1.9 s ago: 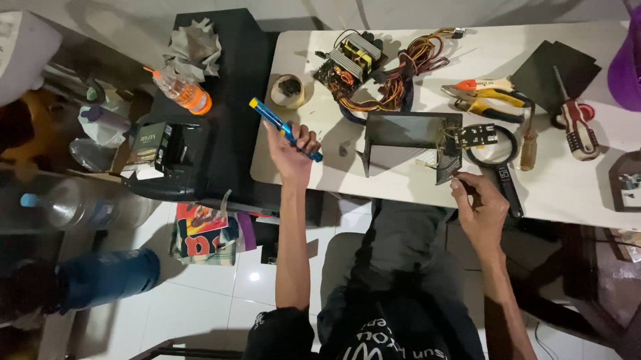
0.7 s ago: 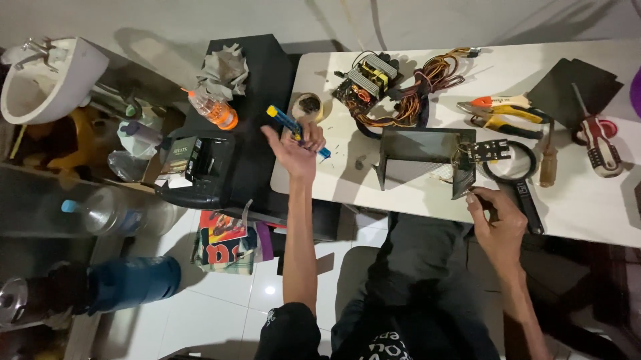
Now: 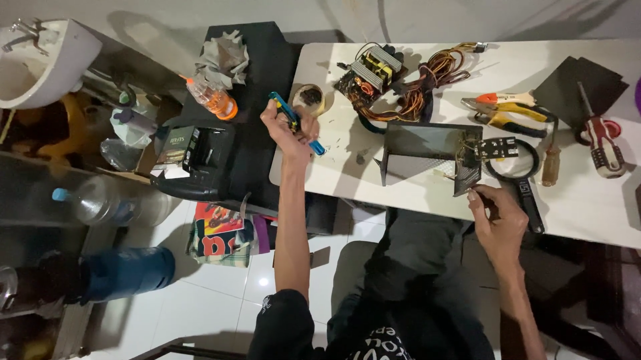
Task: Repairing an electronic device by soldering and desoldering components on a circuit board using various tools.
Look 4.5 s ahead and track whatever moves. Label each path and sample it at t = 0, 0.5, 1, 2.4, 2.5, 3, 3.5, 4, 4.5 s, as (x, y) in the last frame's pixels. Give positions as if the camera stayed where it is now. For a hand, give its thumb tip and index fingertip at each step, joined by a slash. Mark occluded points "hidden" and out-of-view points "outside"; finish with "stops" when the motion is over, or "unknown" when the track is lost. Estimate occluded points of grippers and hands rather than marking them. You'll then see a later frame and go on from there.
blue desoldering pump: (297, 124) (285, 123) (295, 110) (303, 111) (307, 108) (305, 107) (293, 119) (287, 118) (287, 104)
left hand: (268, 104)/(296, 127) (268, 112)/(279, 102) (289, 97)/(287, 90) (291, 97)/(297, 93) (304, 96)/(303, 83) (285, 94)/(316, 94) (256, 95)/(295, 131) (270, 100)/(284, 105) (279, 89)/(289, 98)

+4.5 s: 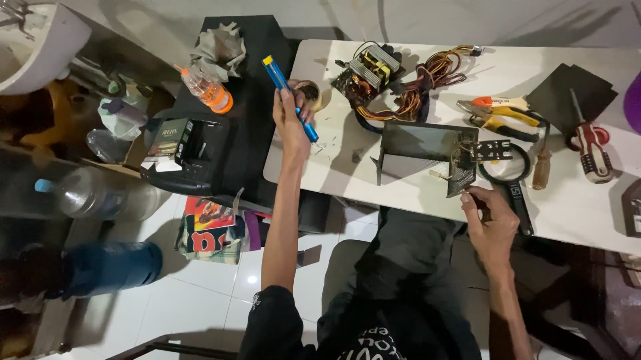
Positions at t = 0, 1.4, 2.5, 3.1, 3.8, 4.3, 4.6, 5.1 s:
blue desoldering pump: (291, 100) (325, 117) (328, 137) stops
small electronic component with wire leads: (466, 190) (464, 190) (464, 194) (447, 214) (457, 219) (466, 217) (466, 220) (459, 217)
left hand: (283, 85)/(293, 94) (337, 128)/(327, 108) (355, 167)/(355, 157) (353, 178)/(355, 177) (456, 217)/(459, 213) (456, 213)/(460, 211) (457, 215)/(463, 218) (450, 207)/(455, 211)
right hand: (467, 194)/(470, 189) (466, 195)/(468, 191) (465, 198)/(468, 194) (450, 217)/(448, 211) (464, 226)/(463, 222) (482, 220)/(477, 217) (478, 221)/(475, 217) (477, 218)/(467, 213)

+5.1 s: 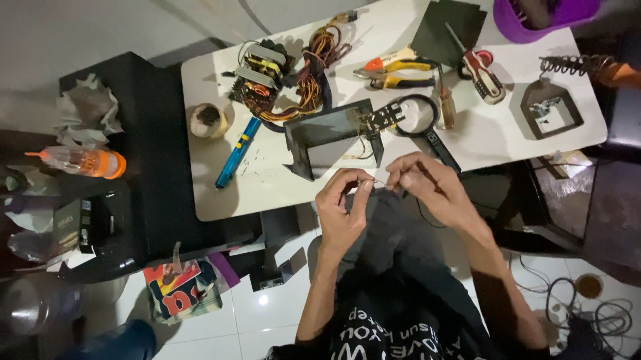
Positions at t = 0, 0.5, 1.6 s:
left hand: (366, 178)/(373, 180) (367, 176)/(373, 179) (360, 175)/(367, 168)
right hand: (397, 177)/(388, 175) (387, 180)/(384, 174) (478, 165)/(482, 159)

